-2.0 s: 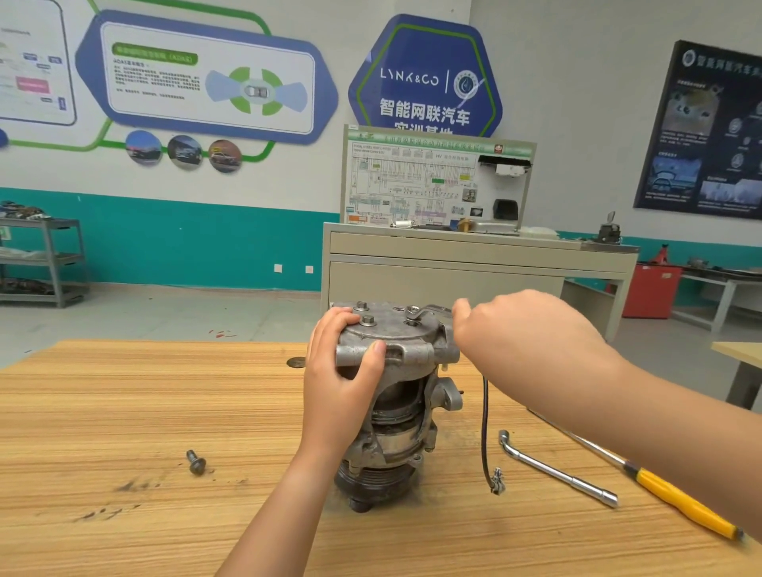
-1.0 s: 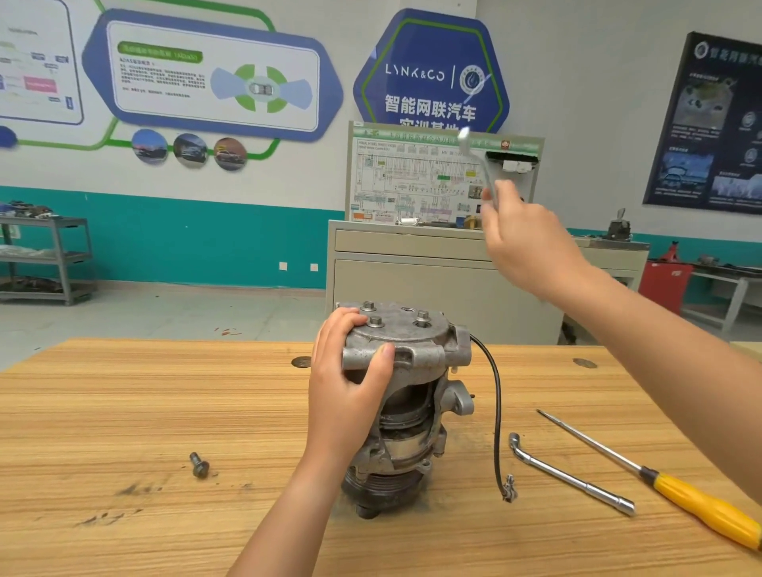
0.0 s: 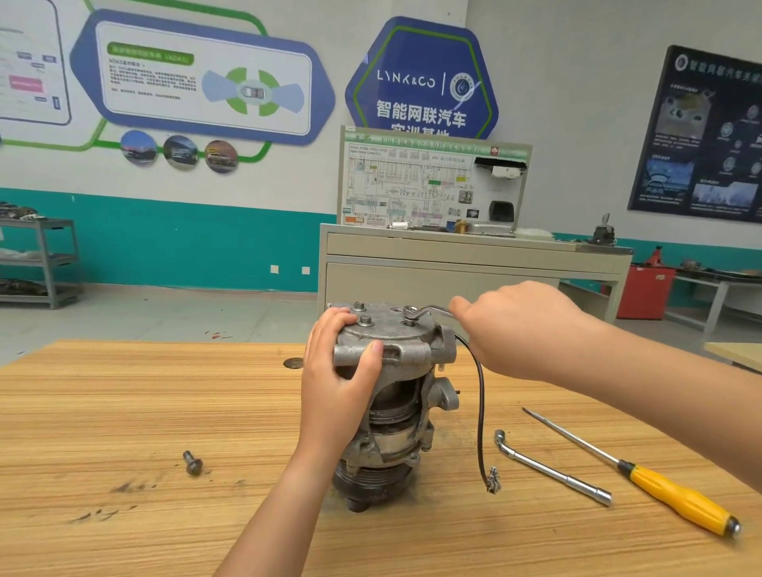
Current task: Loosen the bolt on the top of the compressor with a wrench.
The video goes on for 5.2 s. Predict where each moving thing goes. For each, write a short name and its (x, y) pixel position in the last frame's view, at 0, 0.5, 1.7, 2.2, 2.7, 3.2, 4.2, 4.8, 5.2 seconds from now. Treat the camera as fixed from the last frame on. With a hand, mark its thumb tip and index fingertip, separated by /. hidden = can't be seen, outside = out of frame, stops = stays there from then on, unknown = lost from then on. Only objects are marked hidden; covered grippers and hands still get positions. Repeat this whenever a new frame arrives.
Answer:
silver offset ring wrench: (476, 316) (459, 295) (495, 323) (431, 286) (474, 237) (482, 318) (412, 267) (489, 318) (492, 335)
right hand: (478, 315)/(464, 308) (465, 288)/(451, 283) (472, 314)/(446, 299) (432, 287)/(421, 268) (465, 239)/(458, 245) (485, 315)/(469, 315) (412, 260)/(408, 258) (478, 301)/(460, 298) (483, 337)/(464, 318)

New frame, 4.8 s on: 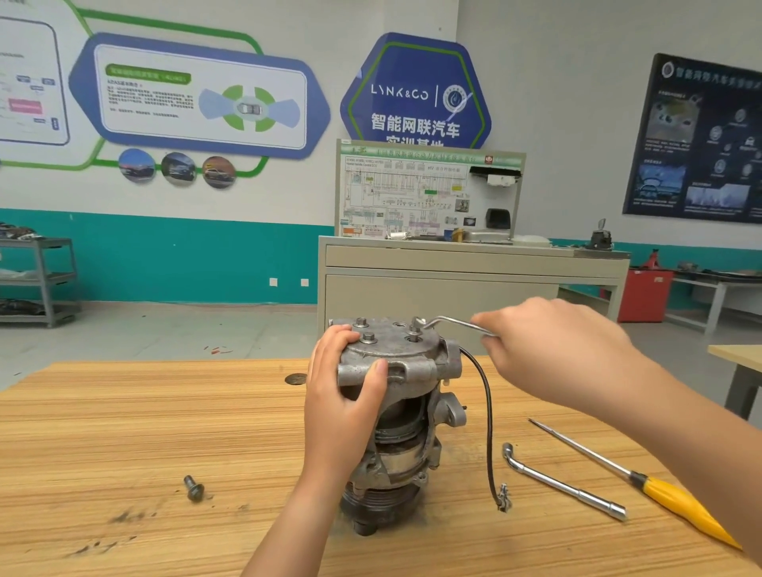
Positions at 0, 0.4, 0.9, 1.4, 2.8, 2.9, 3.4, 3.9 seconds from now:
silver offset ring wrench: (494, 332) (498, 349) (499, 316) (501, 323) (496, 336) (483, 329) (502, 329) (500, 320)
right hand: (482, 315)/(464, 312) (488, 352)/(468, 332) (486, 315)/(478, 316) (472, 330)/(483, 327) (480, 323)/(428, 289) (469, 316)/(420, 286) (474, 315)/(433, 294) (463, 333)/(479, 329)

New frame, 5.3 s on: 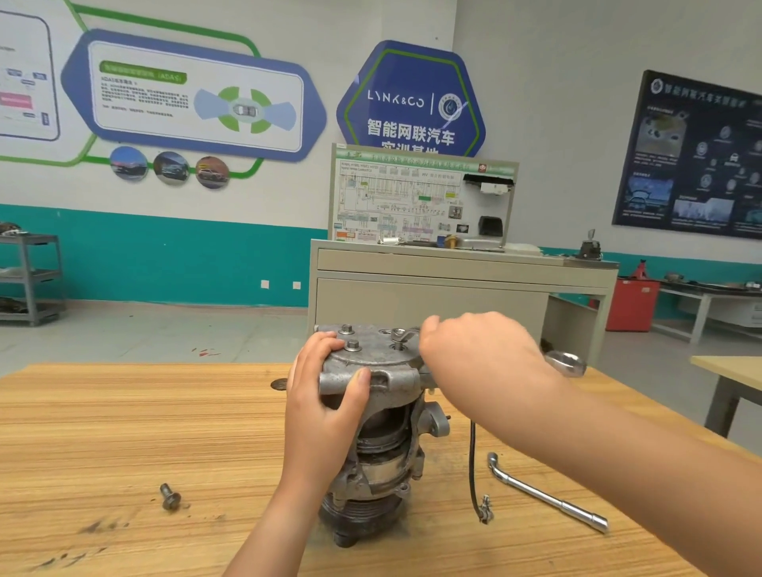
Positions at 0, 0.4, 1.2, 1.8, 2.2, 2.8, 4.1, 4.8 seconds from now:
silver offset ring wrench: (476, 346) (451, 314) (475, 343) (494, 337) (374, 307) (492, 337) (469, 236) (478, 334)
right hand: (455, 343)/(431, 335) (441, 319)/(450, 322) (462, 331)/(416, 298) (463, 349)/(458, 330) (373, 301)/(343, 292) (453, 323)/(438, 310) (456, 236)/(453, 242) (455, 335)/(443, 341)

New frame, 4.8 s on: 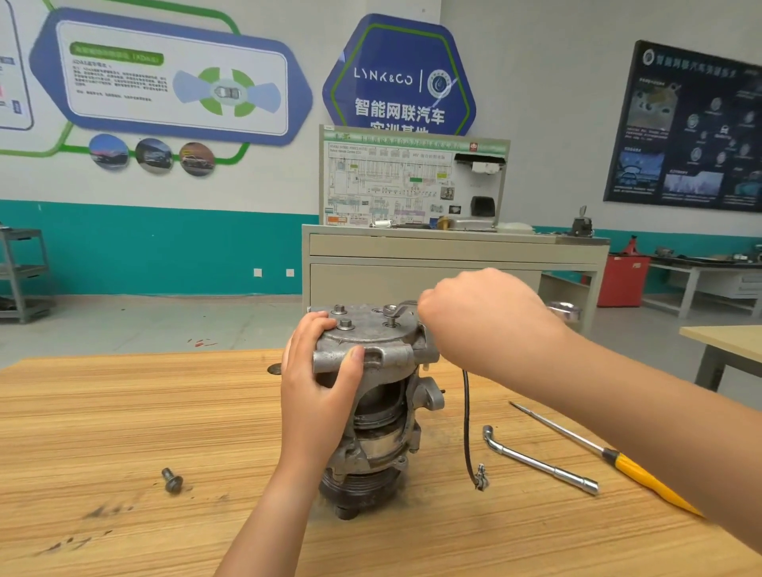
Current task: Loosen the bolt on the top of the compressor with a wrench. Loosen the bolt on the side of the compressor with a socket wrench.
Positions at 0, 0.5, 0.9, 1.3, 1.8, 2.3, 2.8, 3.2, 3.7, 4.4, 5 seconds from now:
silver offset ring wrench: (470, 308) (376, 285) (471, 271) (462, 307) (383, 285) (470, 271) (453, 336) (450, 337) (449, 339) (452, 335) (455, 299)
short steel bolt: (391, 316) (392, 319) (390, 317) (390, 317) (394, 315) (337, 296) (251, 267) (125, 495) (139, 498) (144, 495) (149, 493)
left hand: (358, 350)/(347, 321) (357, 352)/(345, 323) (357, 352)/(347, 321) (356, 350)/(347, 323) (359, 350)/(347, 320) (398, 306)/(407, 282) (254, 277)/(266, 259) (142, 502)/(153, 495) (160, 492)/(168, 494) (303, 305)/(307, 300) (280, 318)/(282, 318)
right hand: (448, 310)/(437, 316) (369, 279)/(350, 268) (448, 263)/(436, 250) (447, 305)/(429, 298) (382, 279)/(369, 277) (452, 250)/(443, 270) (419, 315)/(413, 327) (423, 317)/(411, 337) (423, 319)/(417, 344) (424, 315)/(421, 340) (428, 285)/(413, 302)

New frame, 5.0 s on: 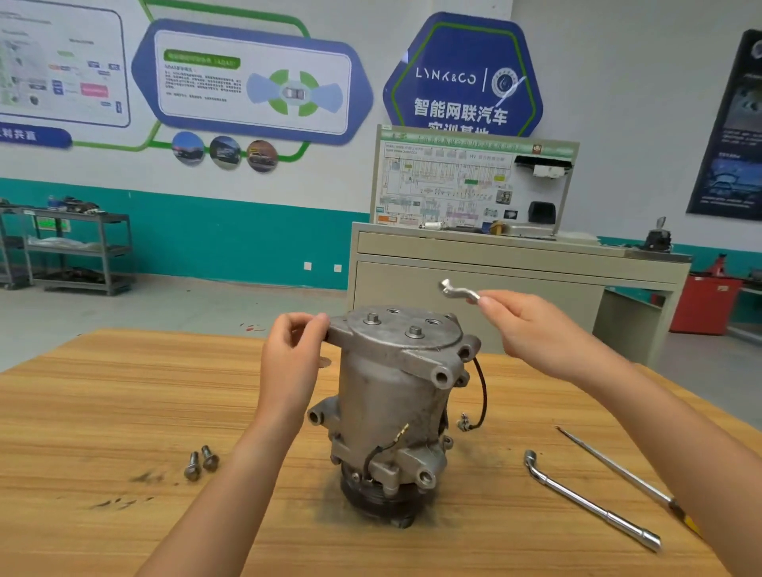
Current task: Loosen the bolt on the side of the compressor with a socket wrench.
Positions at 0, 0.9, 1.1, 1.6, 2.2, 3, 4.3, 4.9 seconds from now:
silver offset ring wrench: (506, 309) (515, 338) (514, 341) (498, 348) (506, 318) (509, 318) stops
gray metal compressor: (393, 413) (374, 421) (377, 421) (376, 415) (375, 408) (374, 406) (381, 395) (383, 395)
left hand: (320, 313)/(323, 313) (319, 331)/(317, 305) (323, 327)/(328, 310) (321, 318)/(336, 304) (339, 323)/(343, 310) (344, 322)/(346, 313) (340, 322)/(346, 301) (340, 317)/(350, 297)
right hand: (477, 293)/(459, 309) (445, 331)/(459, 335) (436, 336)/(461, 330) (416, 367)/(433, 309) (439, 327)/(443, 299) (448, 330)/(424, 293) (486, 320)/(500, 327) (481, 314)/(506, 334)

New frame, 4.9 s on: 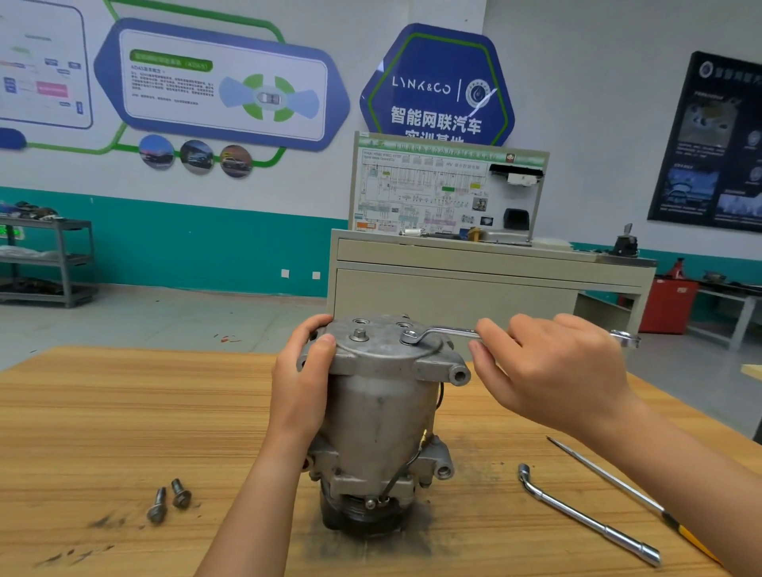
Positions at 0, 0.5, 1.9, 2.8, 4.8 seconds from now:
silver offset ring wrench: (512, 335) (514, 335) (511, 328) (496, 341) hidden
right hand: (478, 330)/(503, 349) (477, 326)/(499, 332) (469, 314)/(511, 349) (475, 341)/(479, 345) (358, 312)/(354, 321)

